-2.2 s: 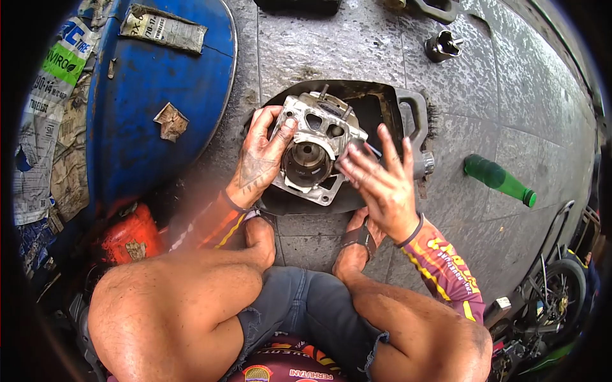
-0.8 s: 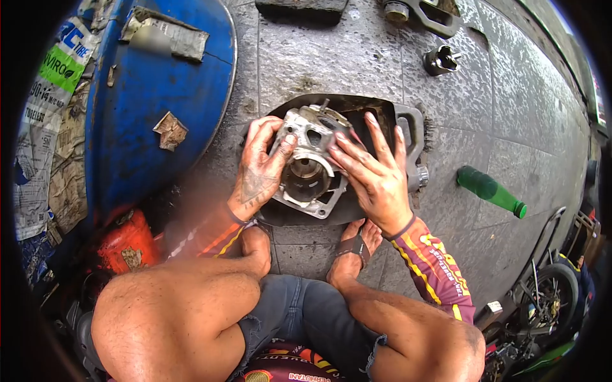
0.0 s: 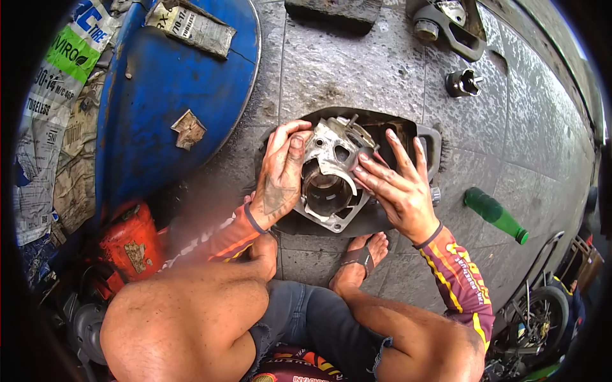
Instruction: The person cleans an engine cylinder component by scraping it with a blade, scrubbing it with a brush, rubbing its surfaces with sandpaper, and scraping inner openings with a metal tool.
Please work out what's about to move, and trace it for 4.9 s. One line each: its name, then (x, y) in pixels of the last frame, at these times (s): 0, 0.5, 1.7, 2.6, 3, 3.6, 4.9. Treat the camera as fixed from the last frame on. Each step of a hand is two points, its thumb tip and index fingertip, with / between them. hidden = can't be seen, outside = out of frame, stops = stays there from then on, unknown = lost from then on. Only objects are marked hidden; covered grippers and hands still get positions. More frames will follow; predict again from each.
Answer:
thin metal scraping tool: (388, 179) (388, 179) (388, 179) (384, 187) (379, 182) (346, 160) (371, 182)
small piece of sandpaper: (361, 159) (340, 147) hidden hidden hidden hidden hidden
right hand: (366, 188)/(353, 169) (356, 174)/(337, 154) (413, 220)/(416, 210) (393, 200)/(398, 196) (418, 218)/(405, 178) (378, 189)/(356, 155) (354, 181)/(353, 169)

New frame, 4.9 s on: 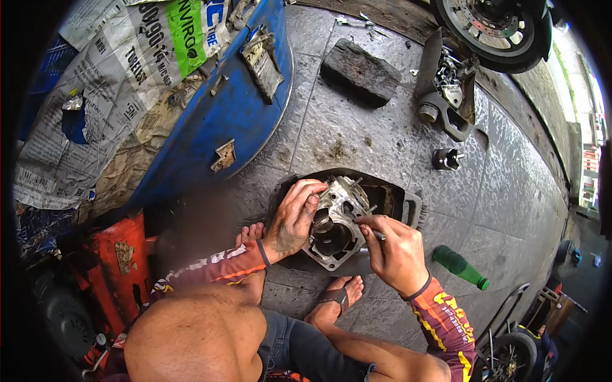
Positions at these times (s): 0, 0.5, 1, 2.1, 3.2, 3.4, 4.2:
thin metal scraping tool: (374, 232) (366, 235) (369, 226) (368, 229) (374, 226) (363, 220) (376, 224)

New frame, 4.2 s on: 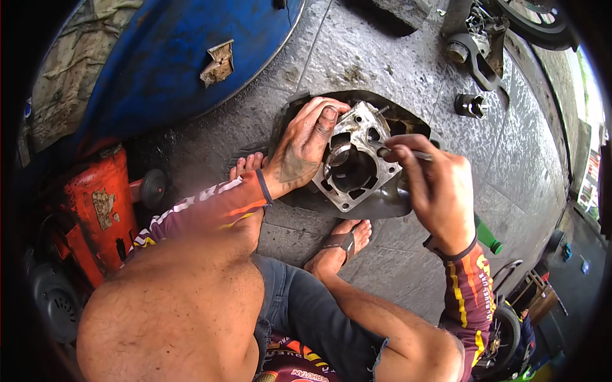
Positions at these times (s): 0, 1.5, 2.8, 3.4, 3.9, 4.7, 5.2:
thin metal scraping tool: (411, 154) (383, 154) (415, 171) (381, 192) (385, 222) (443, 229) (434, 182)
right hand: (400, 151)/(399, 149) (366, 162)/(367, 156) (411, 178)/(412, 172) (382, 202)/(386, 189) (379, 223)/(382, 216) (434, 218)/(436, 214) (426, 178)/(420, 169)

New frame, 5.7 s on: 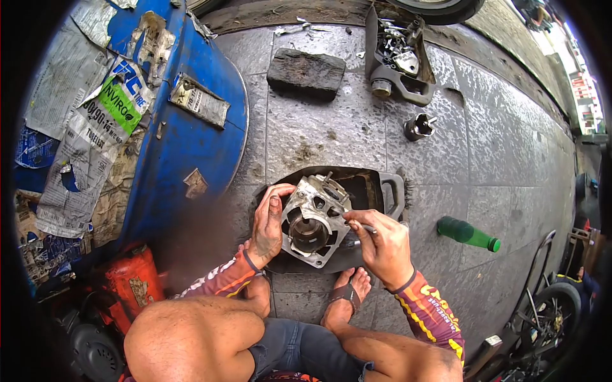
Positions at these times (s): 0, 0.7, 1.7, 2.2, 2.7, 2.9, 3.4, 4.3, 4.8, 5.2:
thin metal scraping tool: (360, 224) (345, 206) (359, 215) (360, 214) (346, 218) (349, 220) (346, 213) (345, 212) (327, 213) (323, 207)
left hand: (274, 196)/(293, 191) (279, 202)/(298, 193) (294, 199)/(301, 193) (297, 203)/(304, 196) stops
right hand: (351, 228)/(349, 221) (338, 214)/(340, 210) (357, 216)/(352, 212) (363, 217)/(362, 215) (340, 218)/(336, 210) (344, 222)/(339, 214) (339, 212)/(341, 206) (339, 214)/(339, 208) (326, 223)/(325, 209) (324, 215)/(321, 206)

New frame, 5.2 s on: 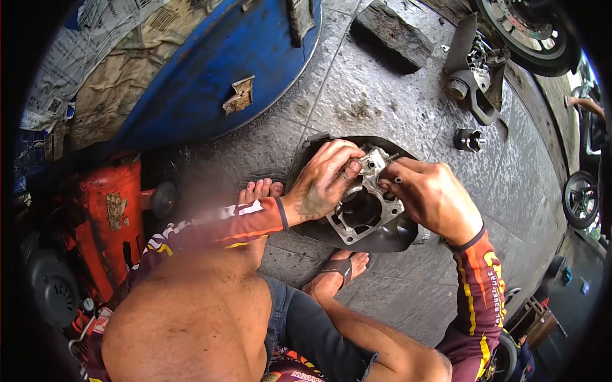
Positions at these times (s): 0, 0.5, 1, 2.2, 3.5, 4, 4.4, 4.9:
silver engine cylinder block: (363, 196) (364, 196) (366, 208) (372, 207) (372, 201) stops
thin metal scraping tool: (393, 180) (395, 171) hidden hidden hidden (406, 204) (417, 198) (423, 201)
right hand: (390, 190)/(391, 179) (383, 181)/(388, 172) (374, 185)/(380, 171) (376, 184)/(385, 174) (394, 197)/(402, 178) (398, 206)/(401, 190) (410, 198)/(408, 187) (413, 195)/(409, 190)

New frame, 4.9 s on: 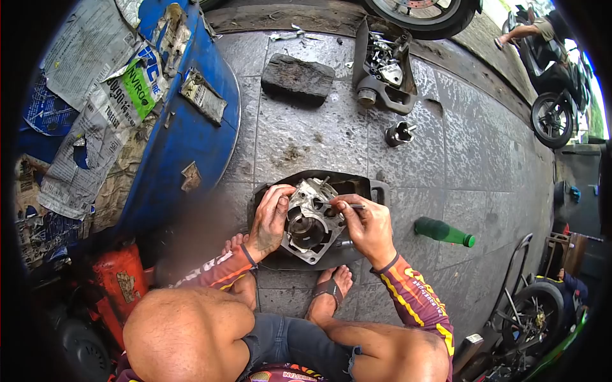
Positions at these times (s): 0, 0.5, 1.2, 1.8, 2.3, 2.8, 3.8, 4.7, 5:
silver engine cylinder block: (312, 221) (309, 220) (304, 221) (303, 222) (302, 222) (303, 223) (321, 216) stops
thin metal scraping tool: (350, 206) (340, 210) (306, 219) (303, 209) (303, 214) (291, 238) (334, 214) (347, 216) (335, 221)
left hand: (286, 195)/(293, 191) (280, 194)/(291, 190) (269, 201)/(288, 197) unknown
right hand: (337, 205)/(334, 202) (334, 208)/(331, 207) (304, 224)/(302, 215) (299, 214)/(299, 208) (305, 221)/(300, 209) (299, 235)/(293, 226) (326, 214)/(325, 208) (337, 220)/(336, 213) (324, 219)/(322, 212)

